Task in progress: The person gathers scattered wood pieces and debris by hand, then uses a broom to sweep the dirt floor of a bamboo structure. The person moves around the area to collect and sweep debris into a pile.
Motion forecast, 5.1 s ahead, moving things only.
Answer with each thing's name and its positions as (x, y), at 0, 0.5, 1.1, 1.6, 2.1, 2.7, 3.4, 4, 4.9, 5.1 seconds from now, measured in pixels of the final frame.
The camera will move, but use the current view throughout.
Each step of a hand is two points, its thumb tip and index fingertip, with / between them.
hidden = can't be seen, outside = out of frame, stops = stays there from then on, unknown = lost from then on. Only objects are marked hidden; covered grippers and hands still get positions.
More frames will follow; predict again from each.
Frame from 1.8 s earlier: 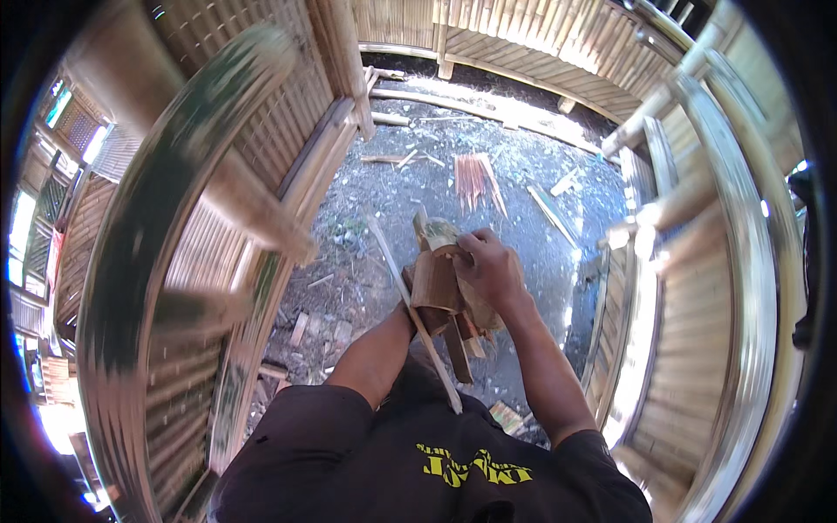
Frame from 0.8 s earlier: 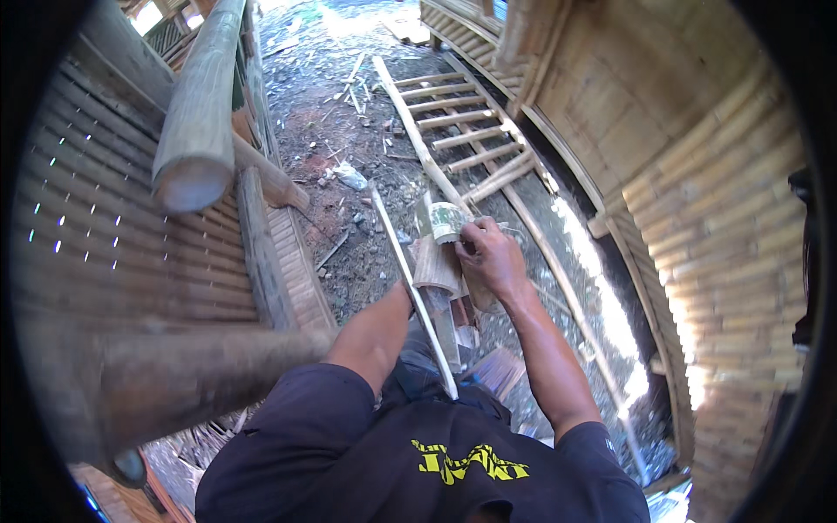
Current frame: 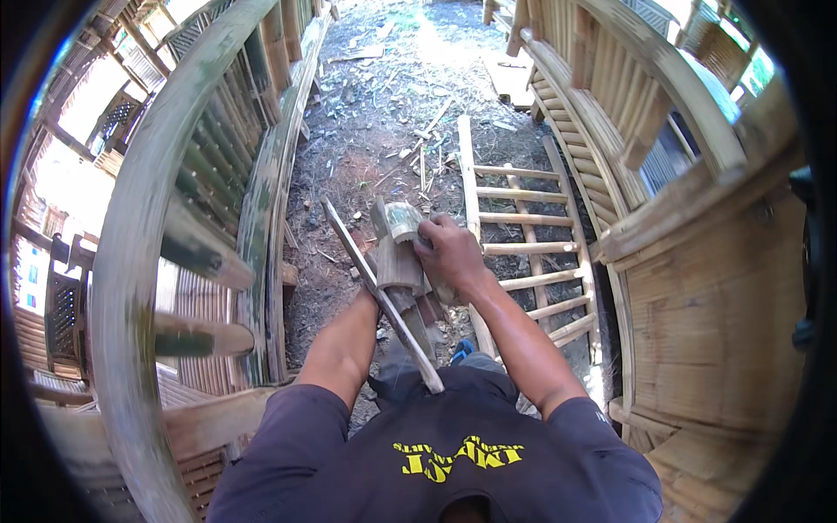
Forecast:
bundle of bamboo offcuts: (400, 268) (377, 104) (388, 25) outside outside outside outside (619, 10) hidden hidden
left hand: (404, 243)/(419, 236) (384, 102)/(392, 100) (397, 38)/(399, 31) outside outside outside outside (618, 11)/(620, 14) (673, 57)/(671, 57) (661, 54)/(659, 56)
right hand: (416, 244)/(423, 233) (385, 80)/(387, 72) (395, 6)/(398, 3) outside outside outside outside (625, 10)/(628, 11) (669, 50)/(670, 54) (660, 43)/(661, 45)

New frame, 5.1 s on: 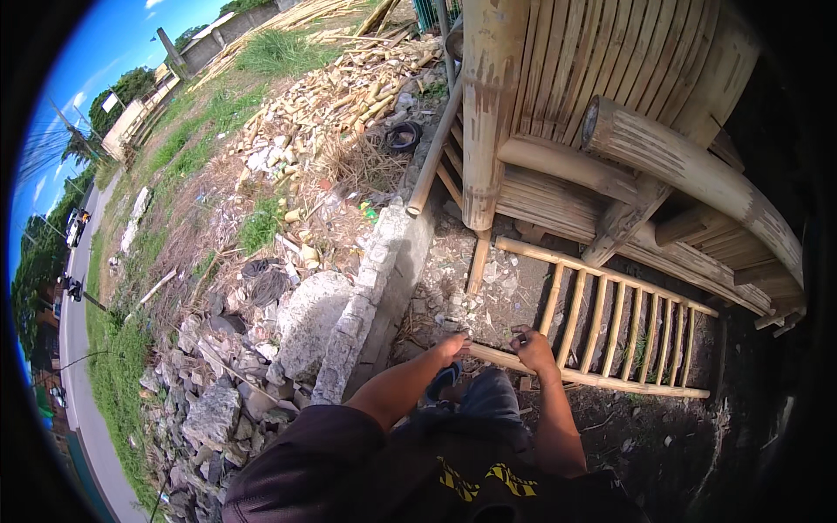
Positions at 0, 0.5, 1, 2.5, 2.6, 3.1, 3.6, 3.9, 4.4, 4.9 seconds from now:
left hand: (467, 333)/(470, 338) (605, 396)/(597, 394) (687, 437)/(683, 436) (782, 359)/(779, 359) (785, 351)/(782, 351) (789, 298)/(787, 298) (781, 246)/(778, 246) (775, 213)/(772, 215) (758, 167)/(755, 169) (750, 135)/(748, 137)
right hand: (512, 342)/(515, 331) (634, 438)/(637, 432) (701, 460)/(699, 460) (791, 380)/(789, 379) (792, 371)/(790, 370) (802, 304)/(800, 304) (795, 250)/(793, 249) (786, 218)/(784, 218) (767, 164)/(765, 164) (754, 138)/(752, 139)

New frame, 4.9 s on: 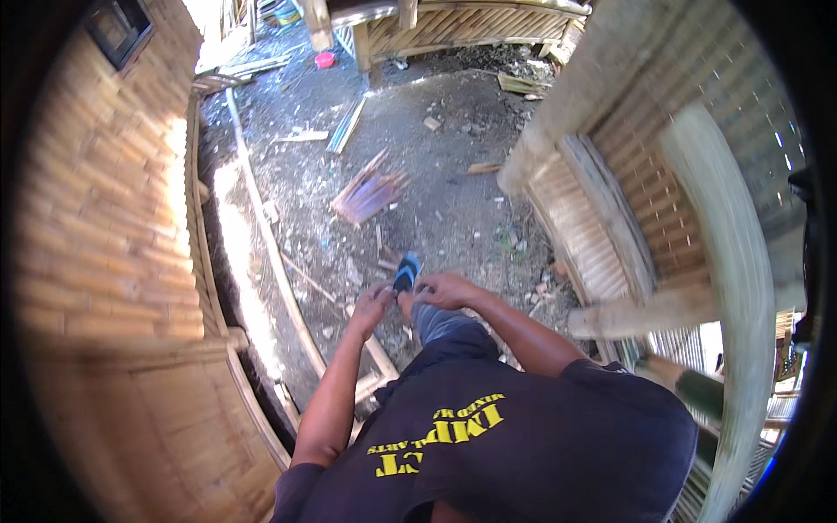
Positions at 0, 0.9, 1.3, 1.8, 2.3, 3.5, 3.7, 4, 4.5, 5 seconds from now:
green and brown palm frond: hidden (530, 86) (530, 86) (530, 86) (530, 86) (527, 103) (527, 103) (520, 106) (538, 99) (542, 99)
long bamboo strip: hidden (563, 95) (563, 95) (563, 95) (563, 95) (563, 95) (563, 95) (560, 100) (566, 77) (562, 82)
thin wooden stick: hidden hidden hidden hidden hidden (578, 97) (578, 97) (578, 97) (576, 109) (575, 120)
left hand: (392, 288)/(393, 284) (455, 46)/(457, 57) (524, 44)/(523, 52) (537, 46)/(536, 51) (520, 73)/(520, 74) (565, 79)/(568, 79) (565, 75)/(566, 78) (552, 81)/(553, 81) (566, 84)/(566, 83) (568, 76)/(568, 75)
right hand: (417, 301)/(416, 291) (468, 44)/(472, 48) (526, 45)/(527, 51) (559, 44)/(559, 49) (544, 73)/(545, 77) (556, 96)/(558, 102) (557, 95)/(560, 102) (557, 98)/(560, 104) (575, 86)/(570, 88) (575, 118)/(581, 121)

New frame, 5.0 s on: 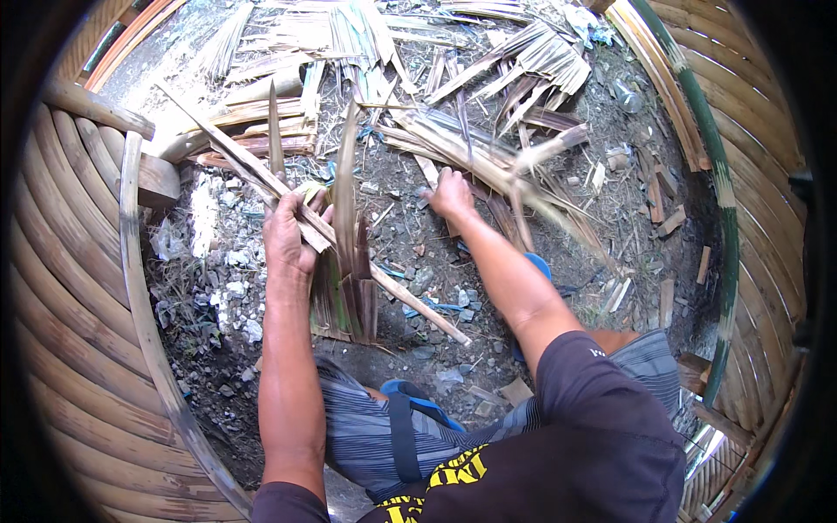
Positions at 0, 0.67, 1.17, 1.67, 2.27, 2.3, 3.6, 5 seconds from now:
green and brown palm frond: (343, 261) (328, 201) (365, 116) (382, 125) stops
long bamboo strip: (327, 233) (349, 224) (409, 41) (668, 100) (593, 253) (591, 256) (613, 255) (624, 261)
short pale wood slat: (281, 209) hidden hidden (464, 103) (591, 238) (592, 244) (635, 209) (646, 189)
thin wooden stick: (435, 186) (448, 78) (506, 25) (599, 24) (577, 179) (581, 171) (622, 196) hidden
dry palm frond: (504, 170) (506, 213) stops
rough tan wood block: hidden hidden (671, 306) (671, 306) (671, 306) (671, 306) (588, 263) (590, 263)
brown wood block: (671, 221) (671, 221) (671, 221) (671, 221) (671, 221) (671, 221) (675, 218) (650, 246)
reddish wood plank: (654, 192) (654, 192) (654, 192) (654, 192) (654, 192) (654, 192) (654, 192) (623, 247)
left hand: (301, 195)/(284, 179) (300, 127)/(311, 125) (412, 12)/outside (481, 88)/(427, 50) (591, 213)/(587, 215) (591, 216)/(586, 218) (617, 257)/(609, 254) (619, 252)/(614, 238)
right hand: (437, 187)/(449, 171) (532, 106)/(511, 70) (594, 172)/(586, 183) (673, 242)/(696, 215) (627, 311)/(617, 293) (628, 306)/(620, 292) (666, 218)/(667, 225) (647, 274)/(649, 254)

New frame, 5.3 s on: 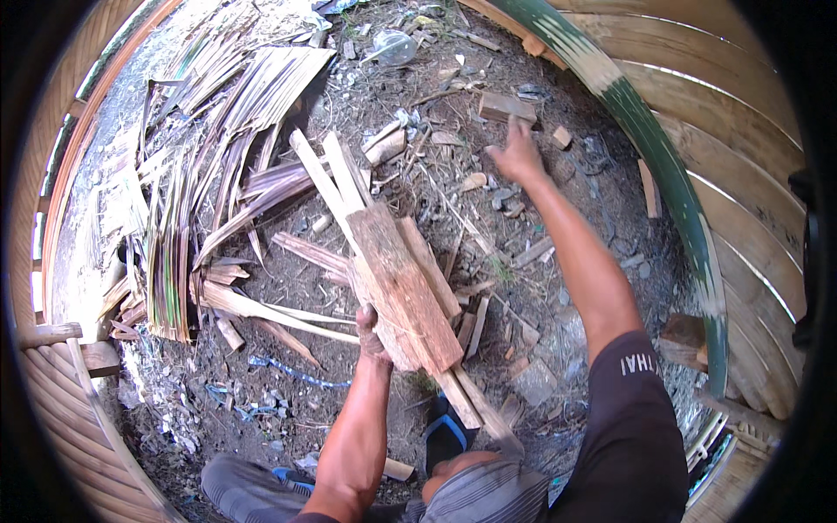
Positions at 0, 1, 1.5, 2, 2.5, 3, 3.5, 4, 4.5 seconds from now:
long bamboo strip: (392, 294) (450, 258) (445, 288) (439, 293) (410, 305) (238, 343) hidden hidden hidden
short pale wood slat: (348, 180) (419, 165) (420, 163) (422, 173) (384, 161) (156, 229) hidden hidden hidden
thin wooden stick: hidden (433, 156) (435, 159) (436, 173) (397, 157) (150, 201) hidden hidden hidden
rough tan wood block: (382, 320) (464, 287) hidden hidden hidden (146, 431) hidden hidden hidden
brown wood block: (429, 265) (494, 264) (514, 264) (515, 276) (492, 281) hidden hidden hidden hidden
reddish wood plank: (404, 288) (466, 232) (472, 274) (469, 288) (440, 281) (210, 252) hidden hidden hidden
thick gray-brown wood block: (507, 109) (502, 250) (434, 303) (421, 321) (391, 302) (266, 330) hidden hidden hidden
narrow light wood block: (650, 188) (650, 188) (650, 188) (645, 197) (518, 286) (246, 289) hidden hidden hidden
left hand: (362, 311)/(393, 277) (452, 283)/(470, 259) (416, 294)/(440, 285) (414, 288)/(434, 284) (389, 290)/(419, 274) (225, 337)/(279, 293) unknown
right hand: (486, 149)/(512, 115) (496, 279)/(530, 217) (597, 221)/(612, 209) (635, 201)/(651, 198) (530, 337)/(538, 313) (209, 369)/(248, 256) unknown

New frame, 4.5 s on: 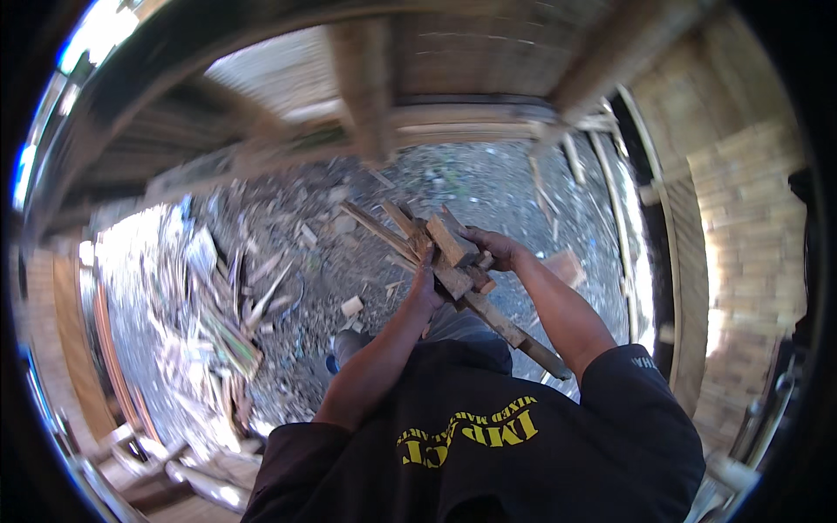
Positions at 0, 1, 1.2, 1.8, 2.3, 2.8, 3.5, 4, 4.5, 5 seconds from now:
long bamboo strip: (451, 281) (632, 168) (632, 120) (574, 24) outside outside outside outside outside outside
short pale wood slat: (400, 221) (633, 121) (613, 79) outside outside outside outside outside outside outside
rough tan wood block: (446, 271) (634, 165) (631, 116) (575, 22) outside outside outside outside outside outside
reddish wood plank: (475, 275) (630, 148) (644, 134) (590, 33) outside outside outside outside outside outside
thick gray-brown wood block: (451, 241) (647, 163) (642, 115) (580, 18) outside outside outside outside outside outside
left hand: (430, 242)/(457, 241) (644, 151)/(644, 167) (639, 104)/(641, 118) (578, 12)/(580, 22) outside outside outside outside outside outside
right hand: (461, 233)/(455, 238) (659, 165)/(647, 164) (651, 116)/(639, 117) (588, 17)/(576, 21) outside outside outside outside outside outside

